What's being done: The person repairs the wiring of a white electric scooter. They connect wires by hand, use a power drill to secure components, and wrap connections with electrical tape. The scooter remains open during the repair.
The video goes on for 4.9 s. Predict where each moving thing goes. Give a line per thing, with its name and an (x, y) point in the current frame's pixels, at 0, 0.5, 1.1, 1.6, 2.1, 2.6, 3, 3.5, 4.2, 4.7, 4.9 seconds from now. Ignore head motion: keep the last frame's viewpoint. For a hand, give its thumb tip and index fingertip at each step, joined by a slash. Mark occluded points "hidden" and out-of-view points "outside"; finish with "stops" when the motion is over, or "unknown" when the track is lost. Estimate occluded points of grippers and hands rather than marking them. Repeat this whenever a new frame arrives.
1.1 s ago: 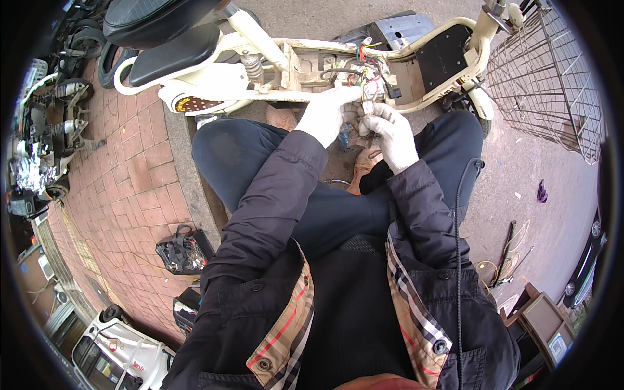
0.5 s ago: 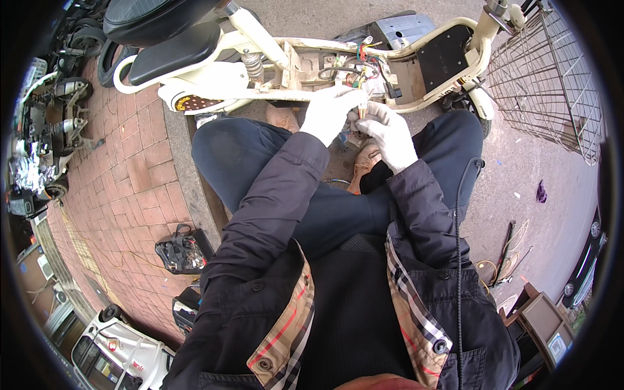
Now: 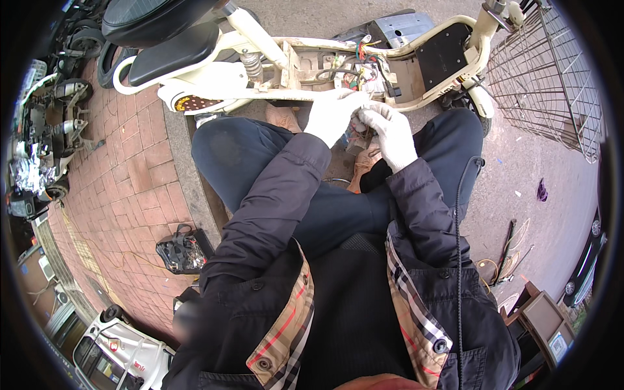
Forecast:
left hand: (361, 97)/(364, 100) (348, 86)/(353, 88) (362, 107)/(364, 106) (360, 99)/(363, 97) (361, 103)/(362, 100) (363, 103)/(364, 101) (358, 97)/(360, 103) (360, 101)/(362, 101) (356, 104)/(365, 94) (355, 112)/(368, 103) (357, 108)/(368, 99)
right hand: (363, 115)/(356, 113) (361, 122)/(355, 114) (364, 118)/(358, 111) (362, 120)/(358, 115) (361, 122)/(358, 118) (359, 124)/(359, 118) (356, 128)/(359, 123) (359, 126)/(362, 122) (362, 117)/(360, 115) stops

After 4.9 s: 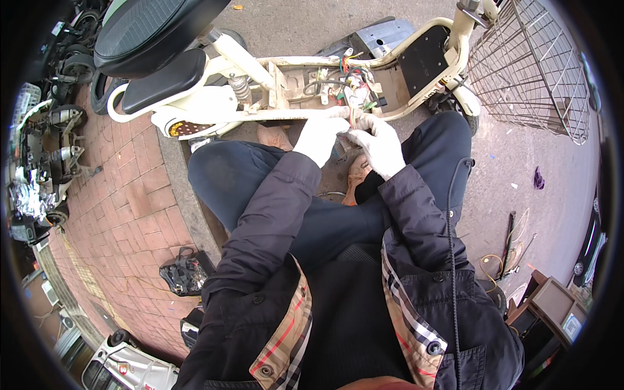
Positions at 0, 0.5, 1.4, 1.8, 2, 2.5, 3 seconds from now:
silver controller box with colored wires: (349, 137) (349, 137) (391, 115) (399, 79) (400, 80) (387, 99) (381, 101)
multicolored scooter wiring harness: (349, 86) (348, 88) (368, 83) (364, 59) (358, 62) (351, 71) (351, 71)
left hand: (344, 122)/(354, 112) (347, 121)/(353, 116) (353, 116)/(359, 113) (348, 118)/(354, 117) (347, 123)/(352, 122) (354, 129)/(355, 133) (357, 127)/(358, 129)
right hand: (350, 133)/(353, 133) (350, 134)/(352, 132) (398, 107)/(393, 107) (396, 74)/(396, 74) (396, 80)/(398, 80) (388, 105)/(392, 107) (373, 116)/(373, 116)

